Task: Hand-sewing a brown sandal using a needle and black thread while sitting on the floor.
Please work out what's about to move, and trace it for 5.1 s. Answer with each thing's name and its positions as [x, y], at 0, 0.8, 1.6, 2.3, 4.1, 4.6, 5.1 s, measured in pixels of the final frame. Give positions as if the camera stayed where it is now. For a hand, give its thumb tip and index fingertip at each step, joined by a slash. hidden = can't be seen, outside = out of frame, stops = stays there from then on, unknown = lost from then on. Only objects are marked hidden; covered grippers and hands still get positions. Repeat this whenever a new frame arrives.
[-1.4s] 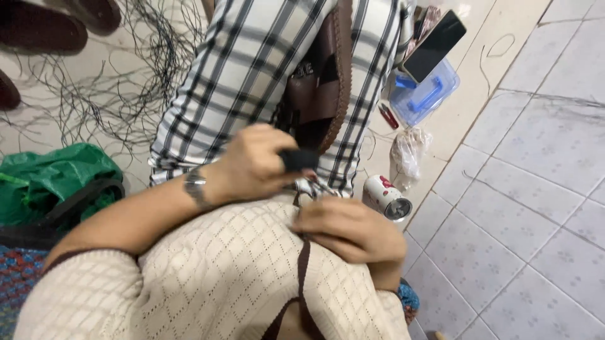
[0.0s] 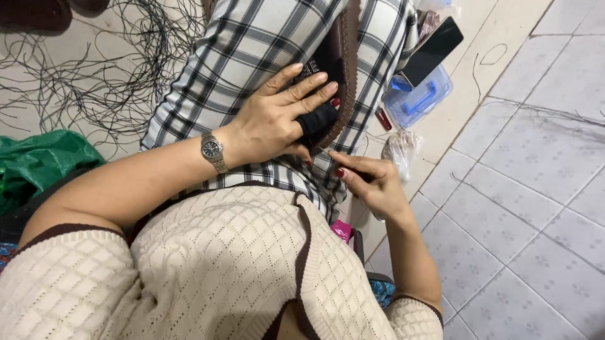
brown sandal: [337, 66] [331, 88] [334, 81] [333, 84] [330, 88] [330, 88] [330, 82]
wooden-handled sewing awl: [342, 162] [337, 163] [345, 165] [330, 166] hidden [357, 182] [341, 171]
black sewing thread: hidden [308, 147] [318, 151] [317, 158] hidden [315, 176] [317, 159]
left hand: [313, 160]/[293, 130] [299, 161]/[286, 151] [304, 160]/[309, 148] [312, 165]/[315, 147] [262, 130]/[239, 142] [300, 181]/[279, 177] [312, 144]/[283, 146]
right hand: [339, 173]/[334, 153] [337, 176]/[334, 160] [359, 183]/[345, 164] [337, 172]/[332, 160] [423, 195]/[415, 196] [334, 171]/[338, 160] [324, 158]/[322, 164]

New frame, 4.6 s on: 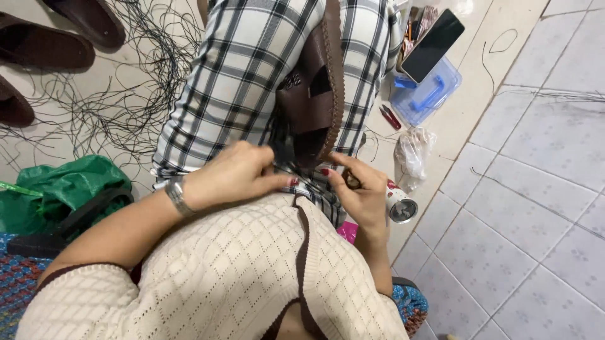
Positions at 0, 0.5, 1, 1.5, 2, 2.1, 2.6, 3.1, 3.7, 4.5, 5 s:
brown sandal: [315, 90] [313, 81] [314, 86] [321, 77] [324, 70] [324, 69] [324, 69] [307, 86] [312, 89] stops
wooden-handled sewing awl: [350, 177] [335, 168] [343, 167] [351, 167] [343, 165] [352, 172] [334, 156] [322, 164] [372, 197] [373, 182] hidden
black sewing thread: [307, 174] [309, 158] [289, 162] hidden hidden hidden hidden [304, 157] [340, 171] [338, 174] [323, 166]
left hand: [292, 179]/[273, 177] [302, 143]/[276, 147] [227, 94]/[213, 98] [304, 166]/[278, 132] [308, 164]/[290, 133] [311, 167]/[288, 138] [306, 162]/[291, 132] [287, 177]/[307, 163] [303, 167]/[312, 150] [308, 156]/[309, 151] [230, 118]/[227, 110]
right hand: [326, 167]/[330, 156] [318, 156]/[316, 162] [342, 214]/[325, 201] [343, 171]/[329, 149] [337, 174]/[327, 150] [348, 180]/[335, 154] [335, 164]/[320, 150] [329, 171]/[324, 159] [368, 215]/[357, 184] [350, 188]/[351, 189] [424, 181]/[421, 181]

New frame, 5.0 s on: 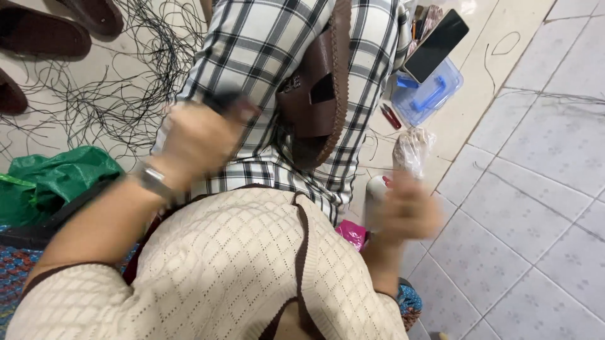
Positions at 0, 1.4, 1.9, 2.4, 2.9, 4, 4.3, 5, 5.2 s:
brown sandal: [317, 93] [317, 93] [317, 93] [330, 72] [327, 65] [317, 90] [319, 90] [329, 76] [327, 77]
wooden-handled sewing awl: hidden hidden [346, 169] [343, 159] [344, 161] [340, 166] [365, 180] [336, 166] [328, 163]
black sewing thread: [326, 165] [299, 172] [301, 154] hidden hidden [310, 160] [332, 161] hidden hidden
left hand: [232, 113]/[229, 105] [268, 133]/[260, 135] [293, 157]/[254, 140] [316, 167]/[300, 133] [319, 162]/[298, 130] [296, 174]/[300, 163] [295, 162]/[297, 156] [310, 165]/[307, 131] [311, 163]/[288, 141]
right hand: [427, 184]/[424, 184] [337, 225]/[319, 215] [345, 176]/[330, 156] [342, 170]/[327, 149] [345, 168]/[331, 150] [343, 176]/[331, 163] [359, 189]/[352, 167] [346, 171]/[326, 153] [344, 175]/[327, 149]

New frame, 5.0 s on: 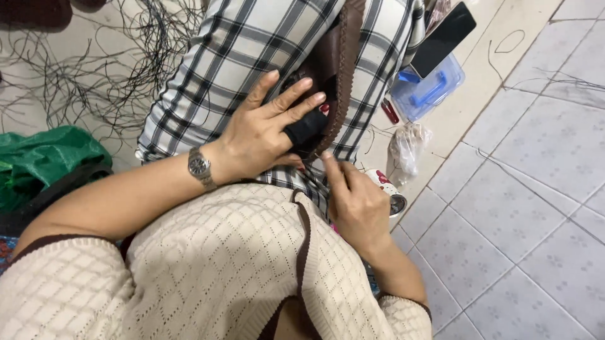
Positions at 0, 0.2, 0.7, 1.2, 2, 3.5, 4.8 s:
brown sandal: [333, 72] [331, 73] [332, 68] [320, 89] stops
wooden-handled sewing awl: [336, 168] [328, 164] [342, 170] [329, 166] [334, 165] [327, 163] [361, 195]
black sewing thread: hidden hidden hidden [303, 156] [310, 159] [281, 148] [328, 173]
left hand: [308, 164]/[306, 129] [309, 162]/[286, 139] [316, 166]/[310, 133] [297, 163]/[285, 154] [291, 178]/[298, 165] [223, 132]/[218, 130] [305, 173]/[317, 156]
right hand: [346, 174]/[326, 155] [343, 177]/[327, 150] [356, 183]/[333, 154] [332, 175]/[331, 160] [339, 172]/[330, 163] [332, 169]/[330, 162] [368, 203]/[347, 177]

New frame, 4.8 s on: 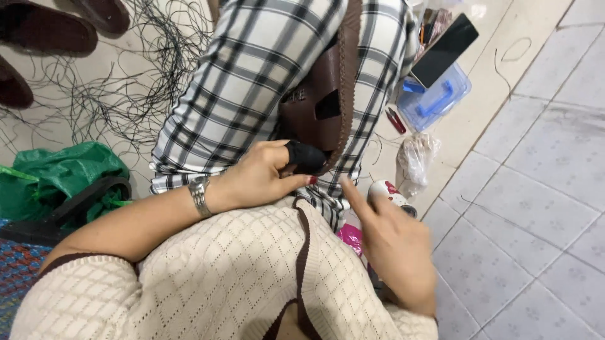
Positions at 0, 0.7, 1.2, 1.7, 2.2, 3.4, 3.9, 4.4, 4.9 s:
brown sandal: [323, 96] [322, 96] [320, 99] [320, 99] [320, 97] [336, 81] [337, 79] [321, 97] [322, 95]
wooden-handled sewing awl: [363, 198] [369, 192] [327, 200] [465, 207] [347, 185] [356, 175] [346, 167] [338, 167] [334, 165]
black sewing thread: [331, 177] [335, 184] [306, 175] [367, 179] [316, 172] hidden hidden [309, 156] [317, 163]
left hand: [309, 177]/[319, 160] [312, 164]/[312, 157] [301, 162]/[302, 167] [222, 99]/[209, 82] [300, 158]/[280, 164] [311, 181]/[290, 147] [313, 168]/[293, 142] [294, 170]/[273, 172] [305, 173]/[309, 159]
right hand: [371, 206]/[349, 180] [340, 201]/[344, 202] [313, 193]/[305, 176] [464, 190]/[466, 176] [324, 169]/[323, 177] [351, 180]/[335, 156] [346, 172]/[330, 155] [344, 178]/[339, 167] [347, 174]/[334, 163]

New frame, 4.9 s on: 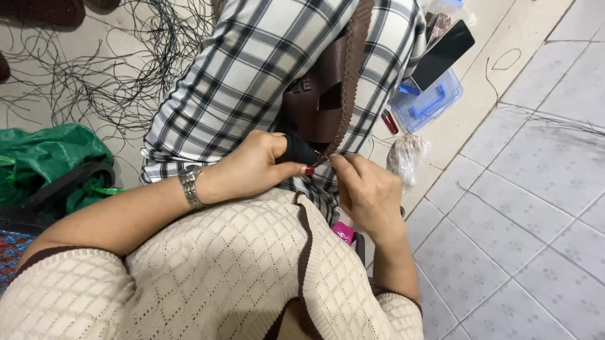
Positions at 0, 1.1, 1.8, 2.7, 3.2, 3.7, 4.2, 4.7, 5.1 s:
brown sandal: [327, 90] [326, 91] [323, 92] [310, 92] [310, 91] [316, 98] [318, 93] [311, 96] [323, 98]
wooden-handled sewing awl: [335, 161] [401, 177] [310, 177] [289, 157] [285, 152] [308, 163] [294, 161] [318, 194] [342, 186]
black sewing thread: [318, 158] [358, 165] hidden hidden hidden [252, 153] [269, 159] [296, 168] [325, 178]
left hand: [305, 168]/[310, 154] [324, 178]/[312, 147] [291, 177]/[259, 172] [274, 169]/[254, 166] [276, 172]/[258, 166] [238, 159]/[247, 144] [261, 171]/[267, 154] [269, 154]/[253, 129] [301, 190]/[297, 189]
right hand: [347, 171]/[335, 159] [383, 171]/[382, 170] [315, 181]/[305, 159] [297, 159]/[282, 140] [284, 153]/[278, 123] [302, 161]/[309, 133] [296, 162]/[296, 149] [323, 199]/[311, 178] [324, 178]/[326, 170]

